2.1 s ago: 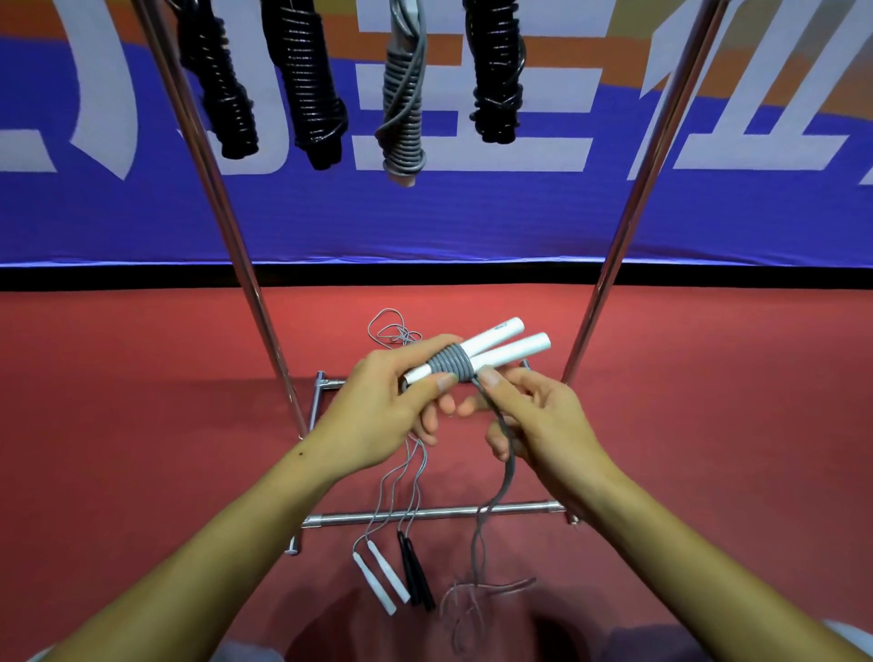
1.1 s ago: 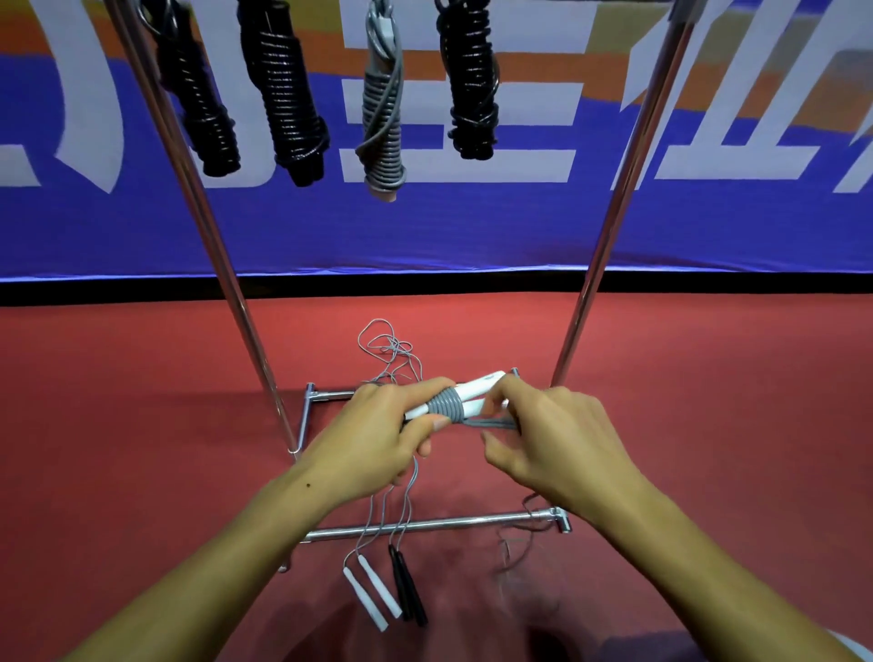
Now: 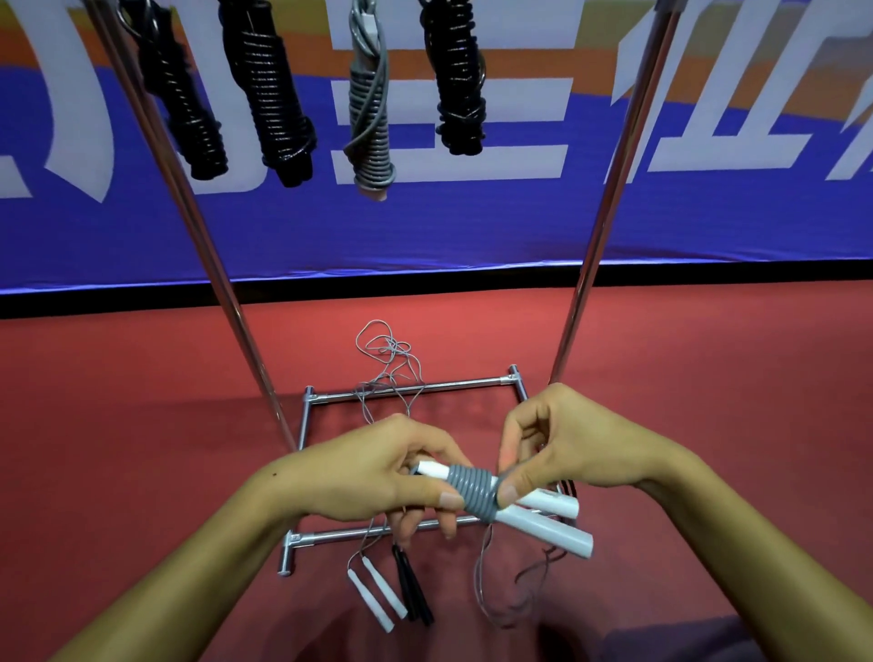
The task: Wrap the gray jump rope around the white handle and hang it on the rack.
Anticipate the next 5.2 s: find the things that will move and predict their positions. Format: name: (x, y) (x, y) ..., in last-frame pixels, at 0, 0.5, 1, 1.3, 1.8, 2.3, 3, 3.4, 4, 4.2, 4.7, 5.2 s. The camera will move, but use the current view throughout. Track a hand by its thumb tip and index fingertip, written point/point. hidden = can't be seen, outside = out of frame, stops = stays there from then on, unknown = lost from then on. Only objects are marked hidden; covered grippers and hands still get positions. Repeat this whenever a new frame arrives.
gray jump rope with white handles: (494, 498) (508, 479) (464, 371) (466, 371) (461, 380) (443, 362) (444, 383) (444, 410) (464, 464) (471, 479) (489, 477) (484, 429)
left hand: (457, 496)/(469, 485) (458, 477)/(492, 449) (426, 394)/(439, 362) (434, 392)/(447, 361) (440, 412)/(460, 355) (416, 385)/(437, 340) (425, 396)/(445, 358) (425, 418)/(454, 398) (439, 466)/(476, 447) (443, 481)/(481, 458) (445, 481)/(479, 457) (436, 439)/(469, 410)
right hand: (500, 501)/(510, 479) (496, 436)/(503, 442) (477, 400)/(470, 396) (461, 376)/(462, 394) (470, 383)/(479, 417) (473, 400)/(486, 404) (487, 415)/(497, 406) (472, 417)/(482, 411) (474, 474)/(491, 428) (482, 484)/(505, 448) (493, 446)/(498, 447) (473, 398)/(494, 407)

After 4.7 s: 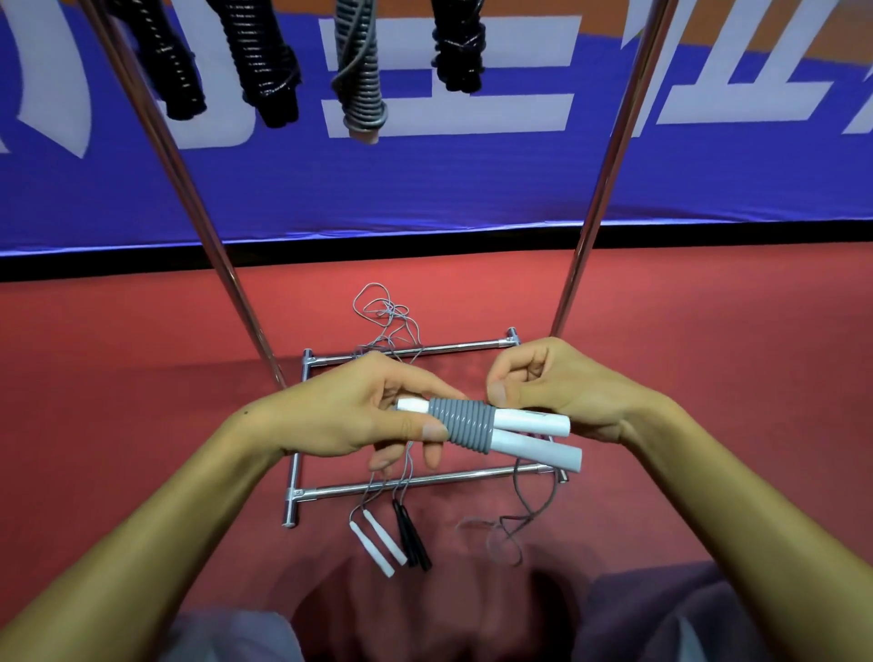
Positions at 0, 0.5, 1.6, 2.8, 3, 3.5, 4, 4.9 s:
gray jump rope with white handles: (484, 429) (480, 381) (463, 332) (446, 330) (445, 334) (446, 372) (450, 403) (479, 416)
left hand: (441, 432)/(474, 409) (431, 390)/(465, 363) (430, 349)/(455, 319) (421, 348)/(430, 310) (422, 351)/(430, 317) (421, 376)/(443, 350) (425, 403)/(452, 384) (431, 412)/(470, 392)
right hand: (489, 398)/(494, 399) (469, 351)/(490, 359) (467, 341)/(466, 366) (484, 362)/(474, 362) (478, 377)/(493, 353) (469, 377)/(480, 376) (474, 400)/(477, 389) (487, 364)/(492, 367)

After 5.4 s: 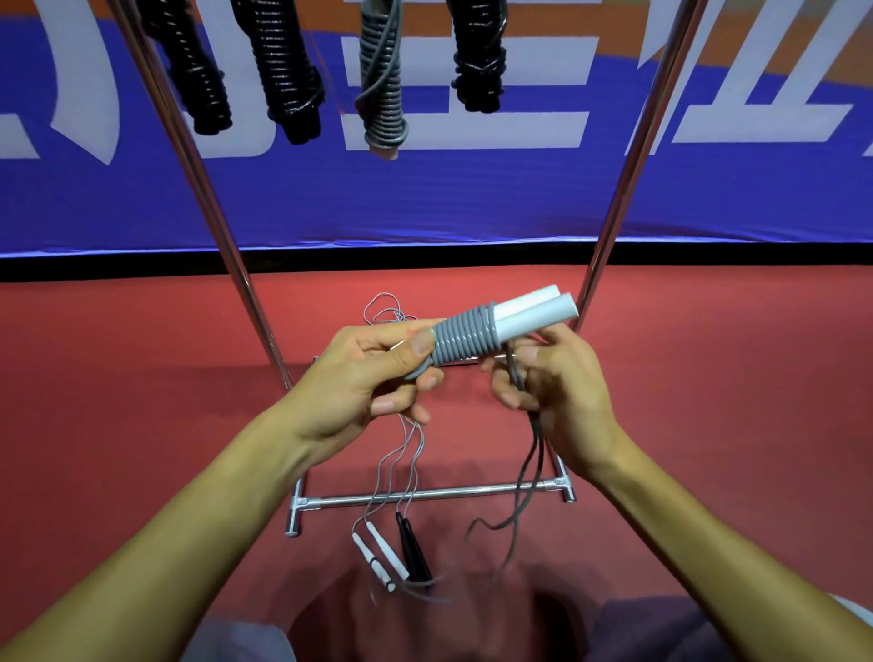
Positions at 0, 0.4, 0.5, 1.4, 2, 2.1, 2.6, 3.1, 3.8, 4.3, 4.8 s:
gray jump rope with white handles: (483, 330) (473, 334) (473, 338) (456, 333) (456, 345) (453, 346) (450, 369) (440, 399) (456, 457) (472, 427) (467, 342)
left hand: (430, 341)/(464, 333) (436, 347)/(457, 326) (436, 355)/(451, 321) (428, 342)/(443, 318) (431, 350)/(439, 323) (431, 351)/(439, 327) (428, 373)/(448, 360) (411, 399)/(439, 380) (419, 444)/(452, 434) (426, 412)/(461, 406) (412, 344)/(444, 333)
right hand: (516, 347)/(493, 334) (497, 330)/(522, 378) (496, 333)/(532, 377) (489, 368)/(489, 377) (495, 386)/(502, 380) (496, 384)/(500, 379) (485, 380)/(485, 373) (473, 407)/(500, 388) (476, 452)/(488, 430) (497, 376)/(501, 391) (516, 355)/(484, 328)

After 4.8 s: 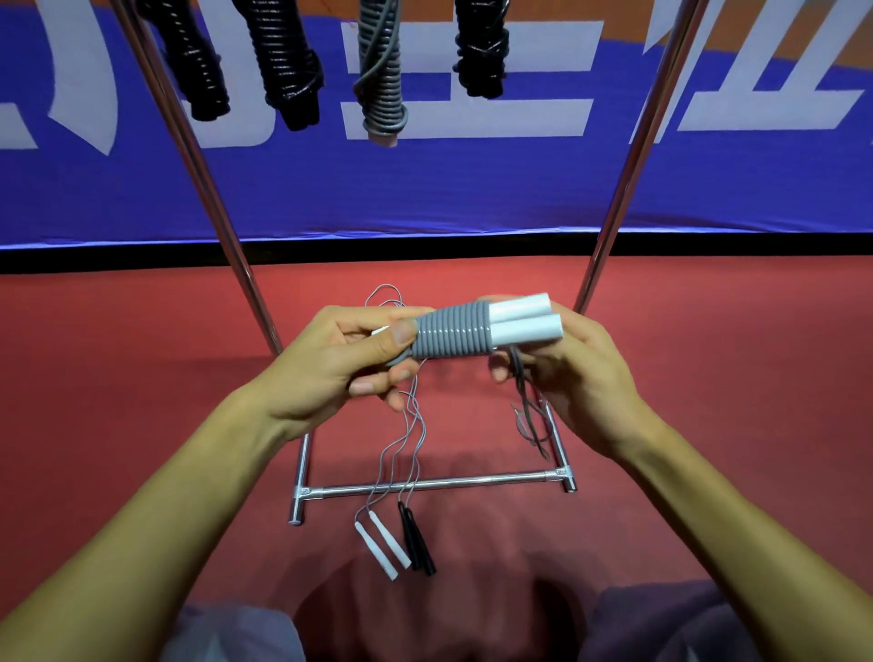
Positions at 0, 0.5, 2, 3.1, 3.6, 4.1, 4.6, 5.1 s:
gray jump rope with white handles: (468, 330) (466, 329) (444, 323) (442, 370) (443, 426) (457, 456) (470, 432) (473, 403)
left hand: (413, 333)/(445, 321) (430, 347)/(447, 319) (424, 340)/(438, 328) (422, 380)/(428, 385) (424, 432)/(439, 435) (415, 453)/(447, 449) (419, 431)/(460, 422) (427, 400)/(465, 398)
right hand: (517, 343)/(486, 317) (498, 322)/(504, 339) (484, 368)/(467, 365) (485, 378)/(502, 367) (476, 439)/(487, 413) (486, 441)/(497, 415) (481, 369)/(494, 393) (493, 353)/(515, 370)

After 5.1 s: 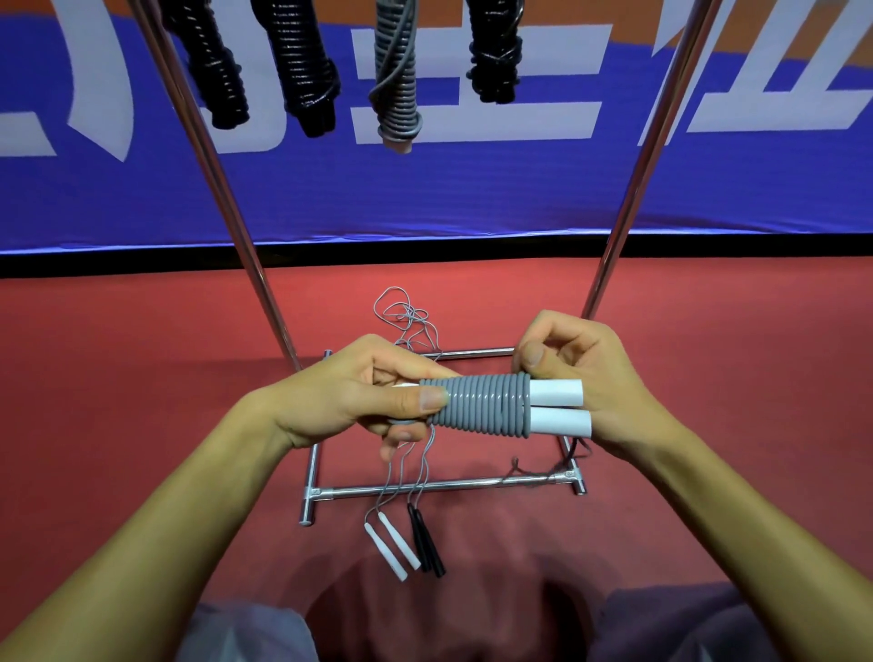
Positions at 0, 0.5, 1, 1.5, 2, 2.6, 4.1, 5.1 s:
gray jump rope with white handles: (488, 404) (478, 331) (470, 331) (449, 318) (453, 335) (455, 374) (478, 354) (472, 331)
left hand: (443, 401)/(479, 399) (443, 338)/(464, 334) (440, 337)/(458, 322) (425, 325)/(441, 315) (434, 337)/(440, 334) (436, 368)/(434, 381) (428, 351)/(449, 370) (452, 338)/(460, 322)
right hand: (508, 355)/(530, 371) (513, 323)/(507, 352) (502, 329)/(511, 364) (505, 350)/(507, 364) (514, 372)/(528, 363) (495, 383)/(512, 380) (537, 308)/(506, 330) (502, 324)/(535, 362)

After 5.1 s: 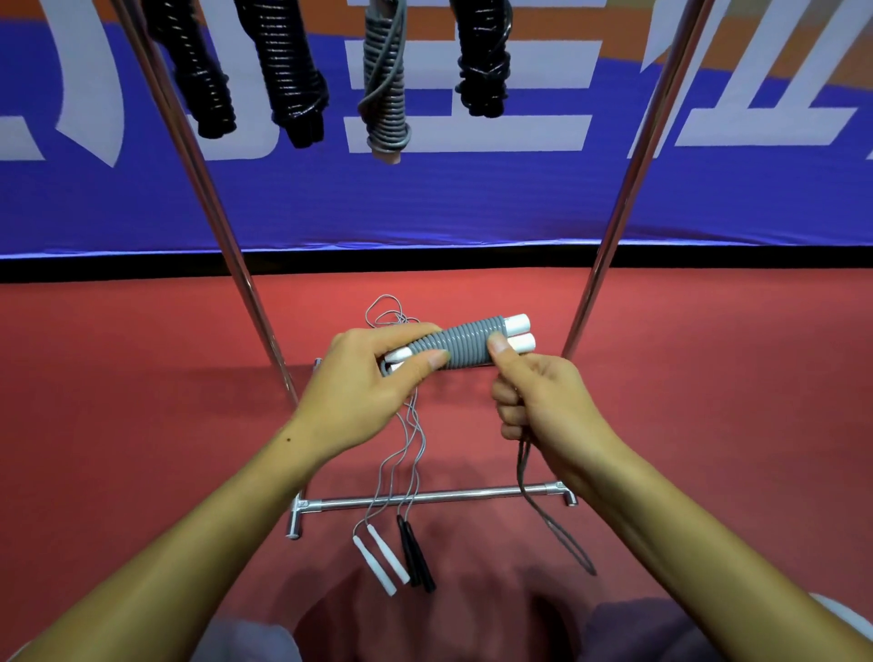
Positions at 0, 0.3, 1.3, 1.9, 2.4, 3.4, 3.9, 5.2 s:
gray jump rope with white handles: (460, 344) (446, 338) (444, 374) (449, 413) (475, 407) (460, 331) (452, 341) (431, 391)
left hand: (439, 351)/(448, 335) (427, 345)/(435, 325) (426, 373)/(434, 375) (427, 409)/(445, 401) (434, 407)/(462, 383) (436, 341)/(449, 332) (430, 347)/(436, 337) (413, 389)/(421, 395)
right hand: (490, 337)/(523, 375) (505, 366)/(495, 367) (489, 384)/(499, 383) (501, 402)/(520, 389) (530, 369)/(537, 382) (517, 321)/(531, 358) (503, 337)/(498, 369) (488, 405)/(493, 394)

